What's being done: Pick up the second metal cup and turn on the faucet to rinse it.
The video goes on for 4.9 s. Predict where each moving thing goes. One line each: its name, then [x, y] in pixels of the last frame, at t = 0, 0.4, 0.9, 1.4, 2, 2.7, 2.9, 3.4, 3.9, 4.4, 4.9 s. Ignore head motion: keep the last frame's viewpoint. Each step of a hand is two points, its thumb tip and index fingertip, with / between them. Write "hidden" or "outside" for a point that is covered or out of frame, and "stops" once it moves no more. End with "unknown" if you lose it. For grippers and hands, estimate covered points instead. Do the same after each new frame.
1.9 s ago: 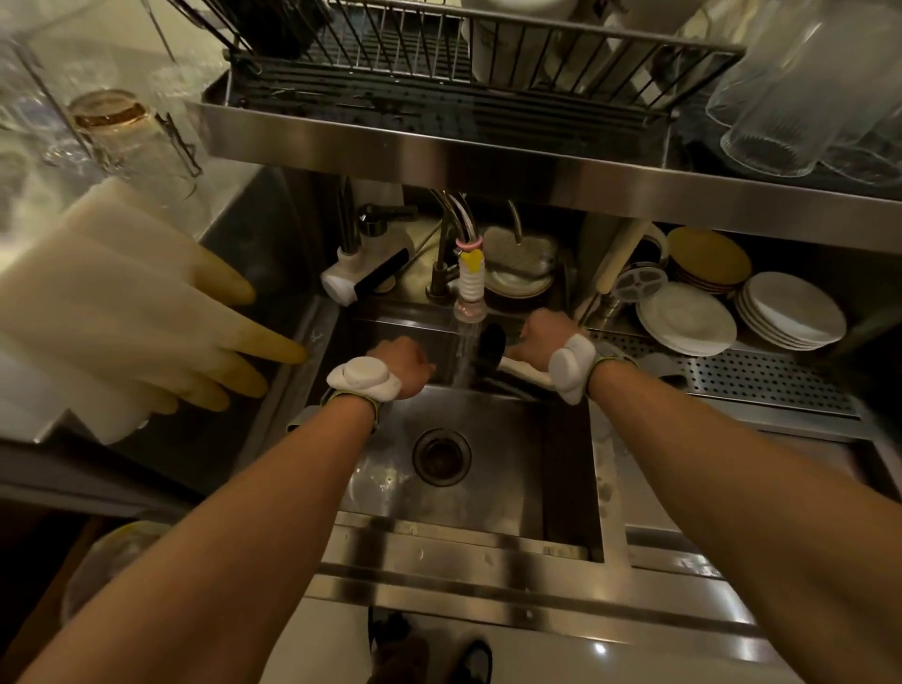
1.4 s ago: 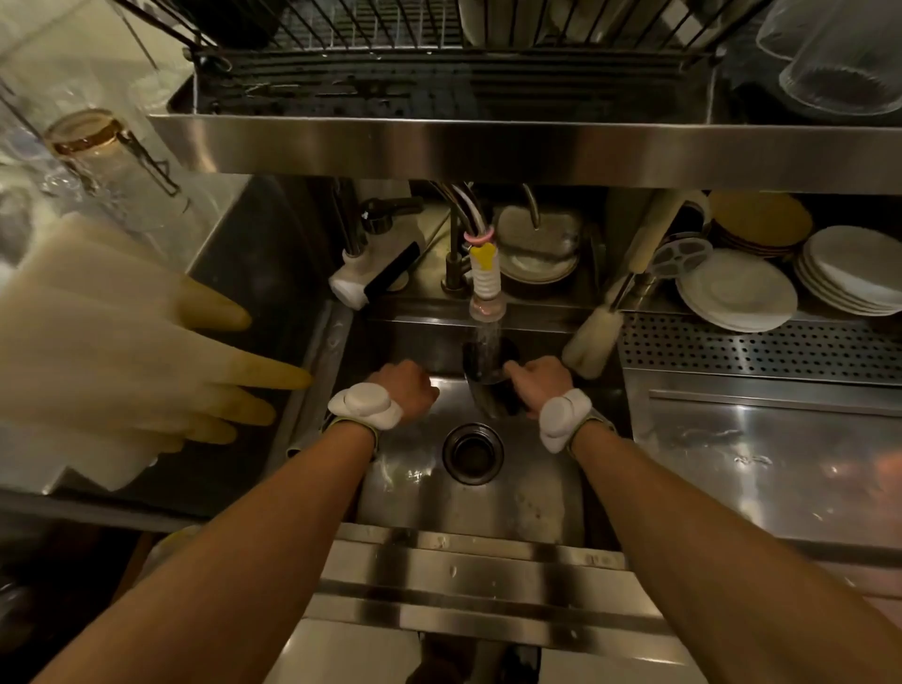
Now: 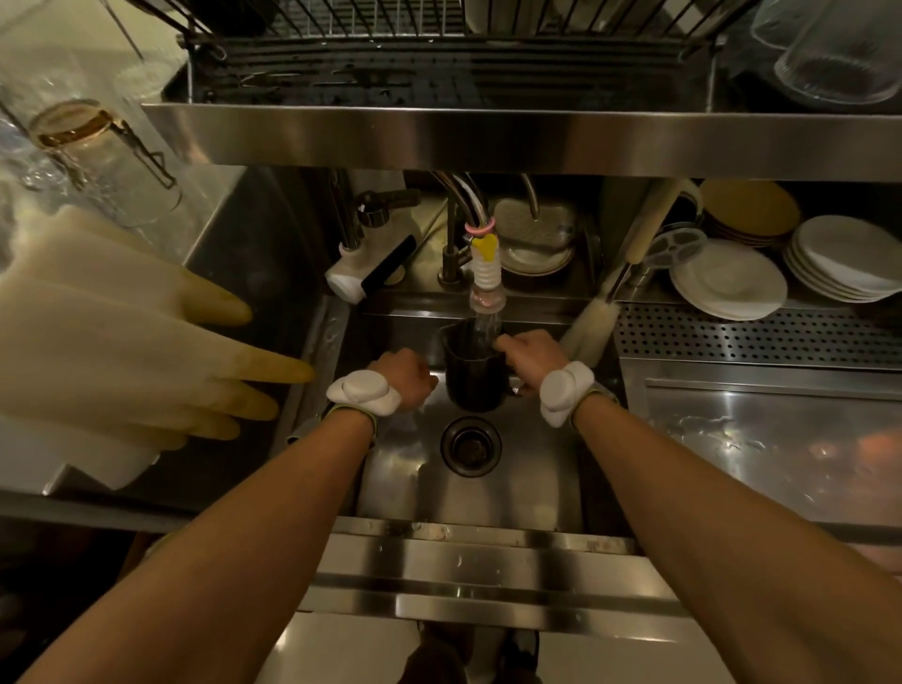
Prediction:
stainless steel cup with handle: [475, 367] [521, 368] [546, 331] [483, 379] [478, 364] [474, 353] [469, 355] [473, 367] [480, 356] [479, 363] [475, 371]
left hand: [437, 375]/[423, 376] [449, 382]/[437, 383] [451, 386]/[439, 392] [454, 395]/[439, 371] [480, 337]/[488, 352] [491, 355]/[493, 365] [485, 354]/[489, 361] [496, 378]/[459, 338] [505, 378]/[464, 324] [511, 370]/[467, 327] [490, 342]/[473, 347]
right hand: [488, 338]/[494, 366] [521, 368]/[541, 373] [548, 345]/[549, 343] [488, 343]/[505, 367] [481, 350]/[472, 337] [464, 356]/[496, 329] [455, 362]/[476, 342] [479, 398]/[490, 350] [486, 400]/[497, 333] [483, 395]/[503, 333] [490, 351]/[523, 344]

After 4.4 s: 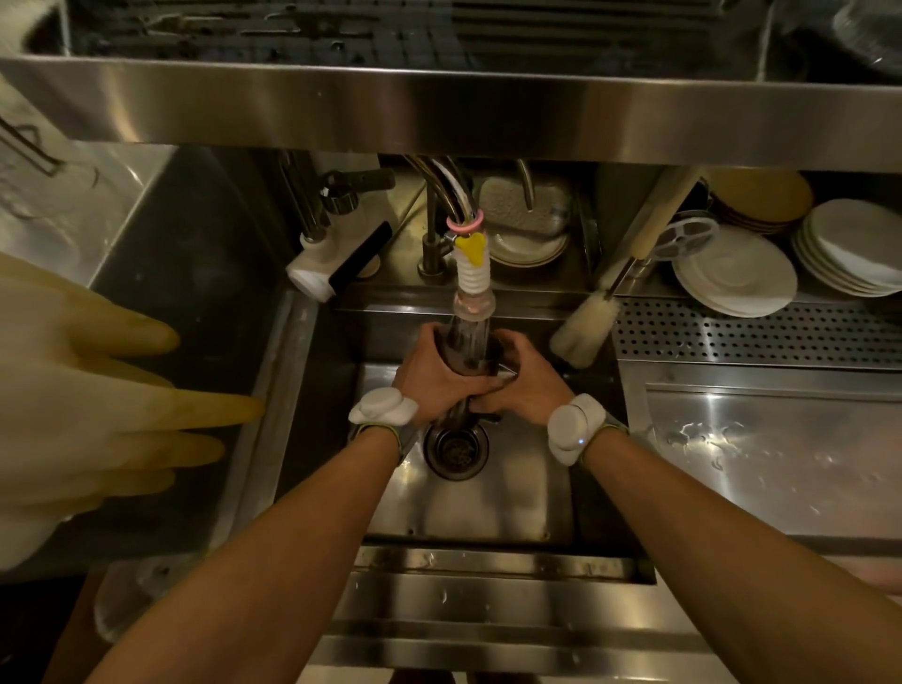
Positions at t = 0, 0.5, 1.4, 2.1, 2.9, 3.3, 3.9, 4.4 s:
left hand: [503, 382]/[453, 330] [480, 349]/[461, 352] [411, 310]/[440, 345] [468, 361]/[453, 345] [466, 321]/[452, 351] [429, 328]/[415, 332] [449, 317]/[461, 332] [468, 324]/[473, 346]
right hand: [471, 410]/[493, 335] [479, 359]/[516, 346] [449, 402]/[488, 333] [443, 414]/[476, 341] [462, 339]/[474, 354] [457, 347]/[473, 353] [464, 348]/[494, 354] [494, 316]/[464, 340]

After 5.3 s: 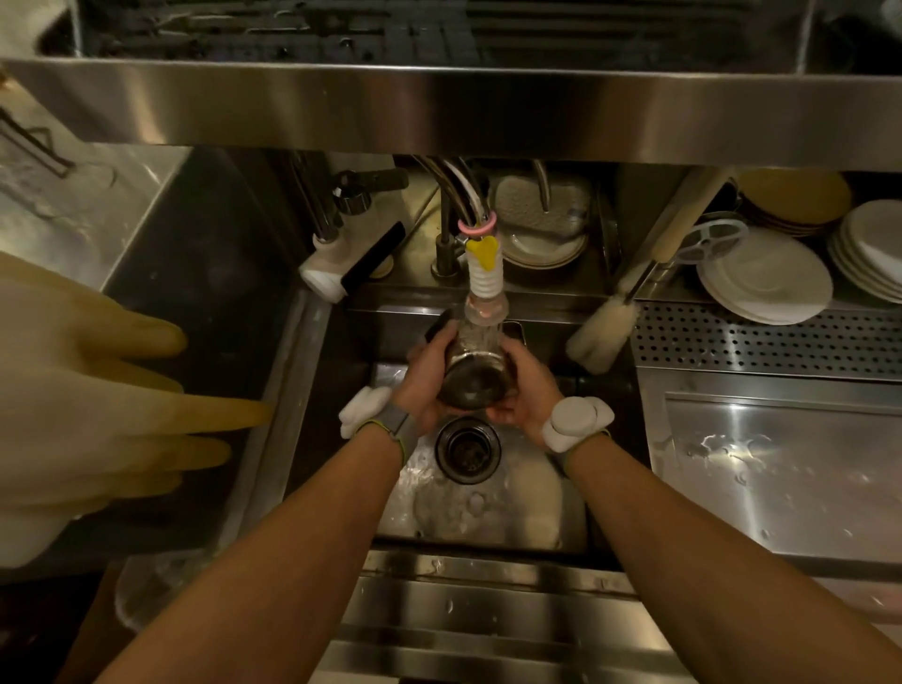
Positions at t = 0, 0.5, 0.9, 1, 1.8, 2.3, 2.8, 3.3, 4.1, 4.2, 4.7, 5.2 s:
stainless steel cup with handle: [474, 365] [487, 353] [473, 365] [471, 364] [455, 390] [476, 374] [482, 350] [488, 357] [474, 352] [463, 361] [494, 361] [489, 347]
left hand: [464, 320]/[464, 341] [477, 312]/[465, 306] [460, 323]/[484, 343] [454, 326]/[480, 341] [468, 375]/[467, 378] [466, 323]/[477, 363] [442, 292]/[470, 330] [445, 328]/[480, 358] [413, 324]/[427, 351] [407, 324]/[421, 348] stops
right hand: [491, 335]/[477, 362] [507, 326]/[503, 344] [503, 327]/[490, 357] [512, 339]/[510, 349] [475, 371]/[466, 345] [484, 329]/[473, 334] [497, 312]/[491, 319] [463, 395]/[506, 326] [449, 394]/[492, 322] [443, 404]/[481, 332] [467, 400]/[512, 326] [463, 387]/[509, 313]

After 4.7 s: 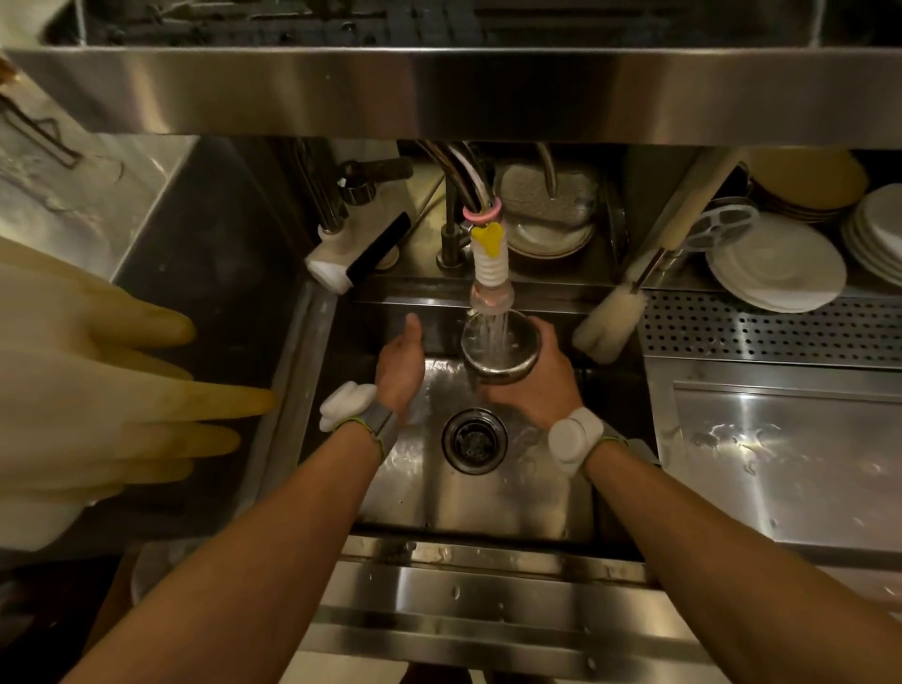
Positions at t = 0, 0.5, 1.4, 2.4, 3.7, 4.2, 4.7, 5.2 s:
stainless steel cup with handle: [500, 351] [494, 337] [479, 372] [502, 349] [489, 349] [480, 362] [476, 368] [506, 443]
left hand: [410, 311]/[423, 336] [411, 311]/[427, 338] [459, 323]/[463, 358] [425, 232]/[379, 184] [412, 233]/[385, 175] [467, 336]/[481, 352] [456, 317]/[452, 352] [428, 342]/[423, 374]
right hand: [473, 390]/[518, 316] [469, 377]/[514, 303] [474, 350]/[492, 343] [469, 384]/[529, 313] [457, 395]/[515, 310] [454, 384]/[489, 330] [494, 349]/[498, 388] [498, 411]/[514, 437]

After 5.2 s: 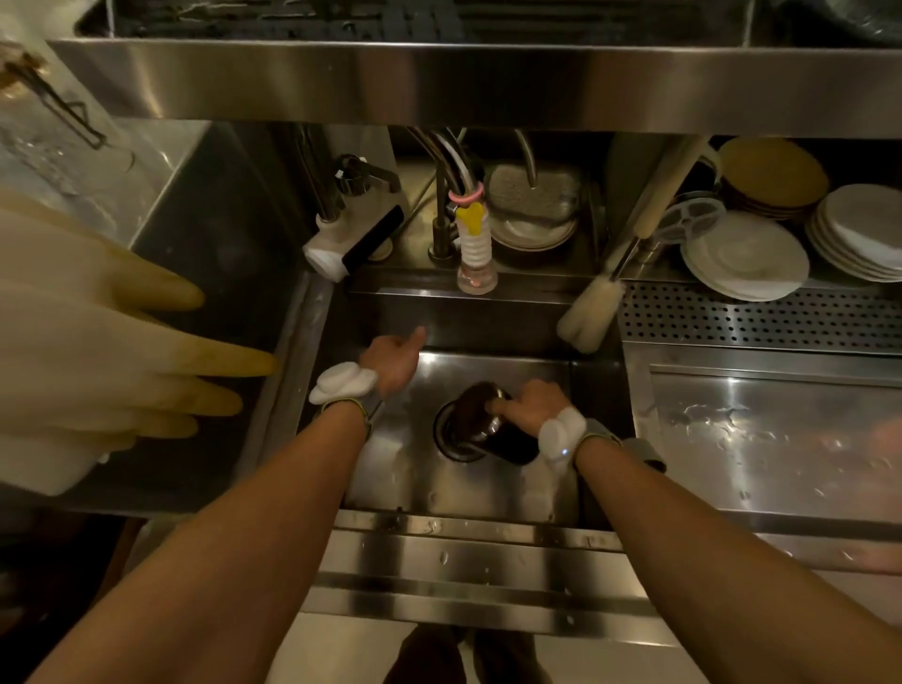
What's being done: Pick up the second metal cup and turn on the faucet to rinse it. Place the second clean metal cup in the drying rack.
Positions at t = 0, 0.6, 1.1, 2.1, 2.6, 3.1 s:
stainless steel cup with handle: [493, 422] [477, 403] [486, 399] [496, 413] [514, 272] hidden
left hand: [420, 326]/[415, 358] [419, 372]/[416, 372] [428, 368]/[422, 379] [465, 433]/[453, 413] [542, 334]/[505, 242] unknown
right hand: [486, 391]/[501, 417] [488, 377]/[498, 405] [493, 376]/[504, 410] [528, 410]/[530, 448] [607, 250]/[576, 271] unknown

